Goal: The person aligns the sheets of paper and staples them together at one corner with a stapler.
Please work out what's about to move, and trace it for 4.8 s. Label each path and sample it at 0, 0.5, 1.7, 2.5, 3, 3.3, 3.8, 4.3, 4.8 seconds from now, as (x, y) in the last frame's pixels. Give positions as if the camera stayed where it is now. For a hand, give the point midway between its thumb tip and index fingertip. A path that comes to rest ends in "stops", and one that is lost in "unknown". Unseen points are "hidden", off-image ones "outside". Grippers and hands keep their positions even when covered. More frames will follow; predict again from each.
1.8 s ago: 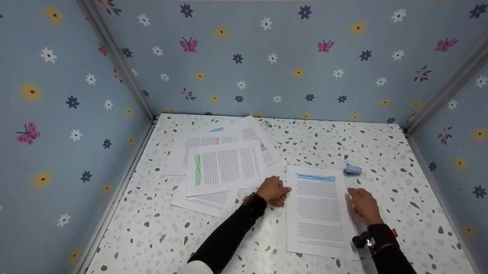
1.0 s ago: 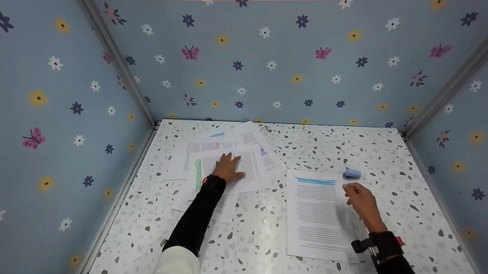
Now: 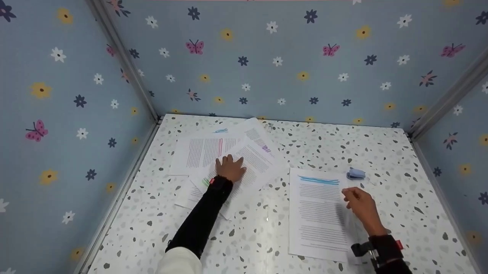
printed sheet with green highlight: (236, 170) (238, 171) (250, 183) (256, 190) stops
left hand: (239, 160) (238, 160) (243, 166) (246, 176) (241, 168) (225, 157) (222, 162) stops
right hand: (336, 187) (334, 187) (330, 189) (326, 187) (317, 179) (297, 167) (281, 177) stops

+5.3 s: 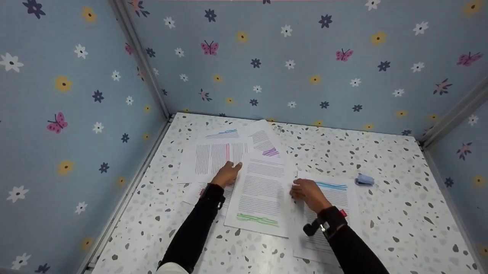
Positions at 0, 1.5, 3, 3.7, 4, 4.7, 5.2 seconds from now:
printed sheet with green highlight: (262, 193) (264, 195) (281, 187) (297, 188) (302, 191) (318, 197) (325, 197)
left hand: (232, 160) (238, 173) (258, 165) (273, 164) (277, 167) (293, 174) (298, 174)
right hand: (289, 178) (274, 181) (296, 174) (313, 176) (318, 180) (335, 185) (340, 183)

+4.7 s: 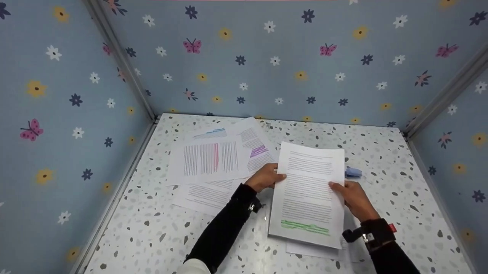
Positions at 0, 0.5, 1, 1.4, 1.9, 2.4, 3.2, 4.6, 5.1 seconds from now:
printed sheet with green highlight: (308, 193) (314, 192) (320, 199) (326, 200) (326, 204) (323, 208) (322, 210) stops
left hand: (283, 171) (287, 171) (290, 180) (295, 182) (293, 185) (289, 190) (286, 193) stops
right hand: (323, 179) (329, 177) (333, 185) (337, 186) (338, 189) (338, 192) (338, 194) stops

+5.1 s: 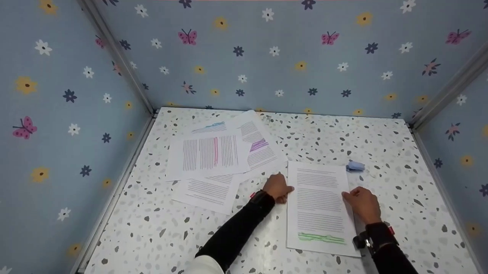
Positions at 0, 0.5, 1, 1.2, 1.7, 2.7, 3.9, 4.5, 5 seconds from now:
printed sheet with blue highlight: (209, 183) (209, 183) (209, 183) (209, 183) (209, 183) (209, 183) (209, 183) (209, 183) (220, 184)
left hand: (284, 189) (284, 189) (284, 188) (285, 188) (281, 184) (282, 196) (214, 147) stops
right hand: (340, 192) (342, 192) (341, 192) (341, 191) (345, 196) (343, 197) (326, 186) stops

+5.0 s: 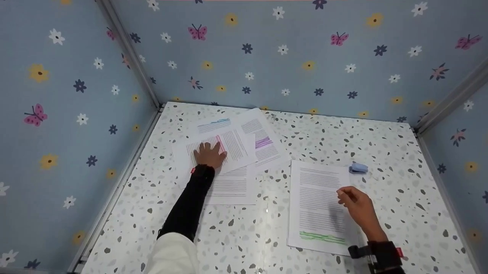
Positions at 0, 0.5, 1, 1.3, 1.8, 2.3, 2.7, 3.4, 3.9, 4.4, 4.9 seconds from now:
printed sheet with pink highlight: (216, 152) (215, 155) (219, 157) (221, 157) (227, 162) (235, 166) (237, 168) (241, 169) (245, 175) (254, 186) (252, 188)
printed sheet with blue highlight: (226, 178) (222, 166) stops
left hand: (217, 144) (209, 145) (214, 154) (218, 156) (236, 171) (247, 177) (242, 166) (240, 162) (245, 164) (250, 176) (241, 157)
right hand: (332, 188) (332, 188) (328, 189) (329, 188) (326, 189) (325, 189) (326, 189) (329, 191) (327, 191) (324, 191) (311, 166)

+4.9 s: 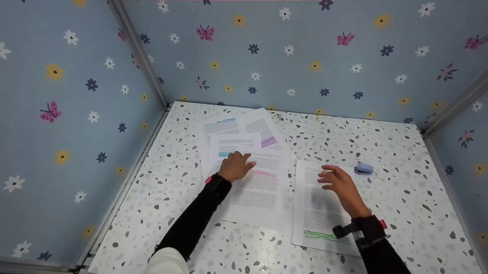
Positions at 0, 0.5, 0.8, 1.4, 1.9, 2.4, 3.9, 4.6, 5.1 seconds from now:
left hand: (246, 156) (227, 157) (225, 158) (226, 157) (225, 156) (227, 157) (230, 156) (241, 163) (241, 163)
right hand: (316, 165) (291, 166) (290, 171) (286, 170) (288, 168) (285, 169) (282, 170) (276, 174) (276, 178)

